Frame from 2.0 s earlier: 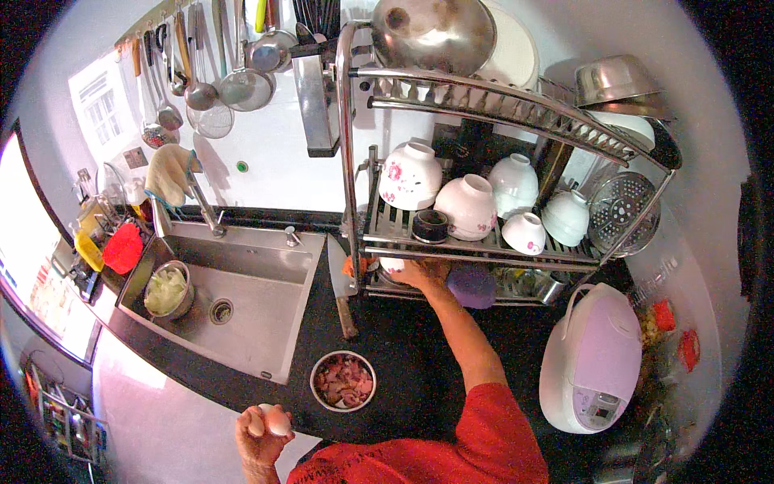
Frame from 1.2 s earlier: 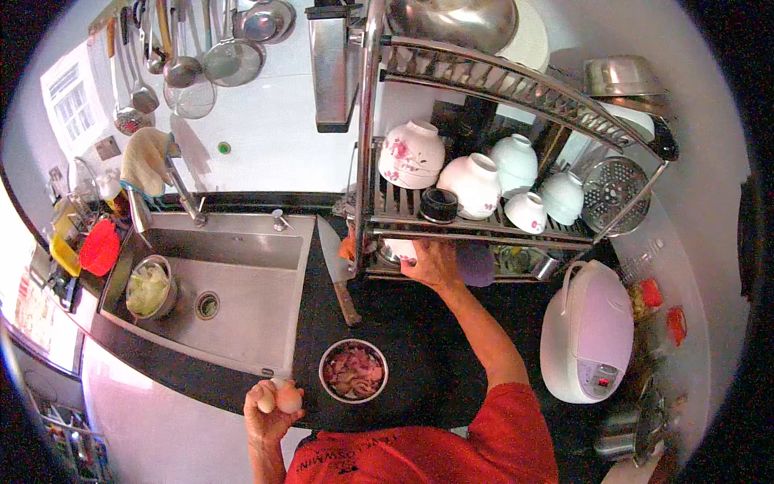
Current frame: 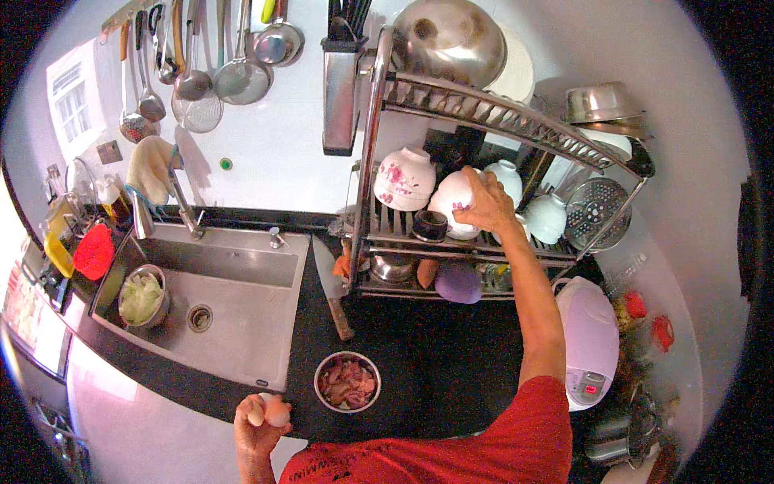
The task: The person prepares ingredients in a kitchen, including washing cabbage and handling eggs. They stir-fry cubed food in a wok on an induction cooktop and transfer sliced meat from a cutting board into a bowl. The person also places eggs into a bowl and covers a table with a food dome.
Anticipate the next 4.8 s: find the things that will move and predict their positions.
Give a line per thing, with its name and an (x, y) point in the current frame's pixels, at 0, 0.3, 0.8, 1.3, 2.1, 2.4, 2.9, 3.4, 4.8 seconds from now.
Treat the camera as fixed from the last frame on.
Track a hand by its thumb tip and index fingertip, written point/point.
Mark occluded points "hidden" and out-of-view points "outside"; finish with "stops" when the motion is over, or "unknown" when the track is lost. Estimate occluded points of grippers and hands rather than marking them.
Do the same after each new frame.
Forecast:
two eggs: (269, 413) (271, 411) (276, 415) (272, 422) (264, 394) (308, 393) (241, 415) (177, 423) (168, 414)
small steel bowl: (392, 266) (392, 266) (387, 268) (385, 291) (382, 343) (324, 390) (235, 426) (174, 431) (168, 406)
left hand: (243, 402)/(259, 402) (249, 401)/(263, 404) (252, 405)/(263, 418) (248, 416)/(262, 413) (289, 402)/(277, 391) (329, 407)/(320, 390) (253, 434)/(250, 423) (187, 444)/(185, 432) (145, 392)/(154, 387)
right hand: (462, 211)/(468, 169) (459, 212)/(469, 171) (386, 273)/(399, 247) (400, 267)/(410, 240) (427, 330)/(390, 326) (342, 399)/(321, 364) (241, 453)/(240, 401) (182, 456)/(184, 412) (181, 421)/(171, 391)

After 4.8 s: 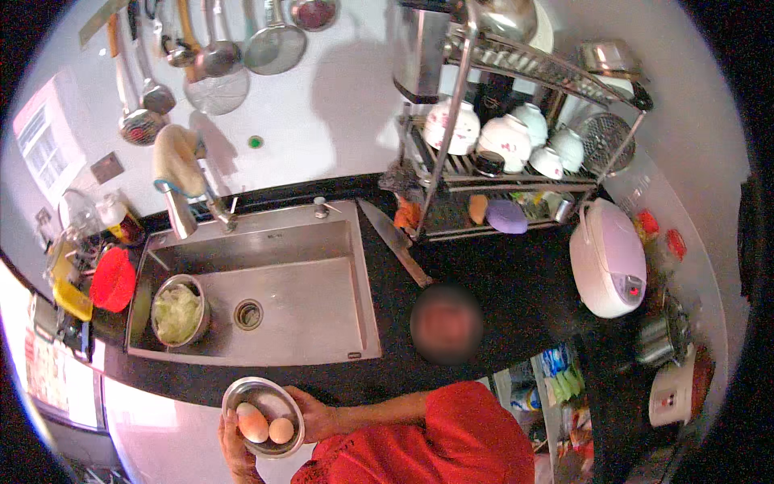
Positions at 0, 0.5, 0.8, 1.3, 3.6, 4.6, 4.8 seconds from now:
two eggs: (264, 426) (254, 418) (219, 436) (200, 460) (142, 416) (156, 450) (152, 457)
small steel bowl: (262, 416) (253, 409) (219, 427) (198, 451) (138, 410) (150, 443) (146, 452)
red plastic colander: (112, 280) (112, 280) (112, 280) (112, 280) (149, 281) (114, 284) (119, 279)
left hand: (230, 411)/(237, 402) (217, 399)/(233, 393) (187, 420)/(201, 416) (171, 452)/(183, 446) (123, 417)/(131, 413) (147, 462)/(153, 457) (145, 472)/(150, 465)
right hand: (283, 427)/(260, 398) (272, 428)/(251, 387) (242, 420)/(228, 410) (209, 444)/(207, 428) (172, 282)/(173, 267) (130, 299)/(128, 293) (132, 293)/(126, 284)

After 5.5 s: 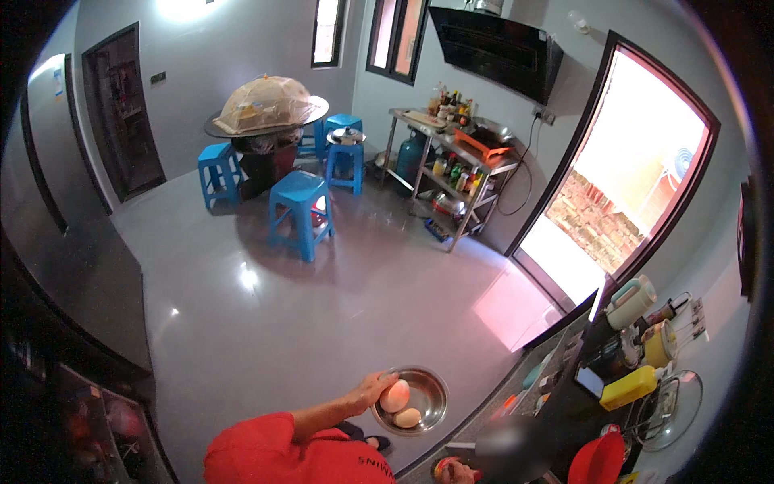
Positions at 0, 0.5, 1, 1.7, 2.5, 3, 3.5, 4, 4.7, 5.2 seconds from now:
two eggs: (399, 405) (313, 396) (232, 313) (221, 233) (196, 168) (199, 138) (199, 123) (196, 116) (218, 115) (228, 117)
small steel bowl: (410, 401) (324, 389) (240, 309) (225, 230) (199, 169) (201, 139) (199, 123) (198, 117) (220, 115) (230, 117)
mesh food dome: (264, 104) (264, 104) (264, 104) (264, 104) (264, 104) (264, 104) (264, 104) (260, 110) (269, 81) (272, 81)
left hand: (400, 373)/(405, 382) (309, 366)/(318, 372) (228, 302)/(238, 306) (212, 238)/(220, 242) (189, 188)/(194, 193) (192, 157)/(193, 162) (189, 136)/(190, 140) (191, 125)/(190, 131) (215, 121)/(216, 126) (226, 121)/(228, 125)
right hand: (450, 469)/(452, 466) (402, 456)/(408, 453) (311, 384)/(315, 378) (322, 297)/(328, 296) (212, 179)/(217, 179) (212, 151)/(213, 150) (234, 131)/(240, 128) (242, 133)/(244, 132) (255, 75)/(260, 76) (257, 73)/(260, 75)

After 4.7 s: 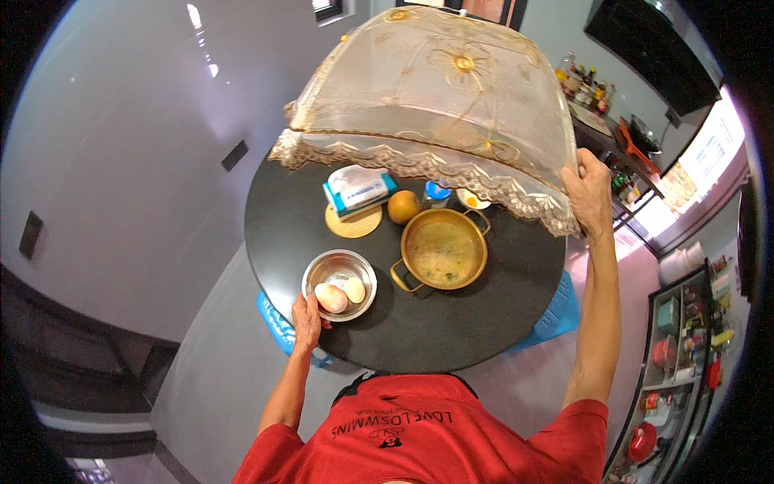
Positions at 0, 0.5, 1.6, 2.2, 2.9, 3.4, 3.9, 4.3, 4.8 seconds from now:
two eggs: (341, 294) (361, 268) (361, 256) (361, 256) (361, 256) (361, 256) hidden hidden hidden
small steel bowl: (339, 284) (358, 260) (362, 250) (362, 250) (362, 250) (362, 250) hidden hidden hidden
mesh food dome: (435, 109) (442, 106) (432, 112) (439, 165) (417, 203) (418, 187) stops
left hand: (312, 293)/(319, 300) (333, 266)/(337, 269) (382, 277)/(387, 281) (357, 254)/(370, 238) (305, 283)/(307, 283) (474, 334)/(472, 320) (565, 371)/(562, 361) (599, 331)/(593, 324) (628, 299)/(622, 296)
right hand: (566, 169)/(566, 164) (567, 158)/(566, 162) (560, 151)/(557, 158) (527, 255)/(535, 259) (451, 323)/(459, 316) (537, 404)/(540, 404) (572, 422)/(572, 420) (571, 434)/(568, 436) (612, 400)/(610, 400)

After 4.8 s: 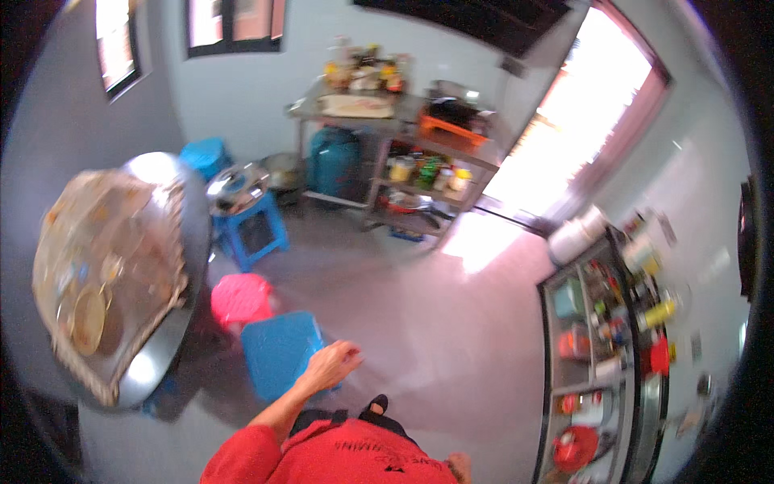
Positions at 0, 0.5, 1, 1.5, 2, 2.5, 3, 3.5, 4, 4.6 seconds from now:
slotted metal spatula: hidden hidden (455, 102) (455, 102) (458, 96) (471, 87) (471, 105) (467, 85) (457, 102) (466, 96)
left hand: (356, 362)/(351, 355) (363, 304)/(354, 302) (386, 214)/(381, 211) (379, 158)/(375, 157) (395, 107)/(395, 111) (424, 102)/(428, 104) (422, 100)/(423, 102) stops
right hand: (448, 454)/(447, 453) (460, 316)/(456, 314) (438, 258)/(436, 258) (476, 115)/(479, 113) (462, 107)/(465, 102) (481, 90)/(482, 91) (487, 107)/(487, 108) (484, 90)/(483, 89) (475, 105)/(473, 106) (484, 103)/(484, 103)

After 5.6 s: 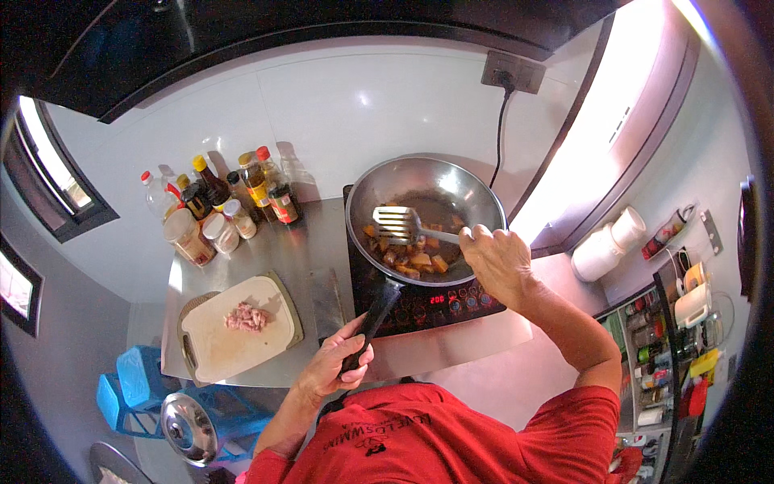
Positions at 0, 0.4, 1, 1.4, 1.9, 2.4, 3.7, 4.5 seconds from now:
slotted metal spatula: (417, 229) (408, 216) (422, 236) (449, 254) (470, 206) (481, 234) (479, 243) (479, 243)
left hand: (360, 337)/(372, 314) (360, 336)/(371, 314) (360, 336)/(372, 313) (357, 335)/(369, 314) (358, 336)/(371, 314) (326, 369)/(341, 359) (346, 392)/(352, 387) (364, 399)/(372, 409)
right hand: (477, 251)/(478, 240) (467, 237)/(467, 229) (473, 247)/(474, 247) (515, 260)/(514, 258) (520, 242)/(517, 228) (513, 264)/(507, 246) (450, 410)/(455, 411) (481, 374)/(485, 374)

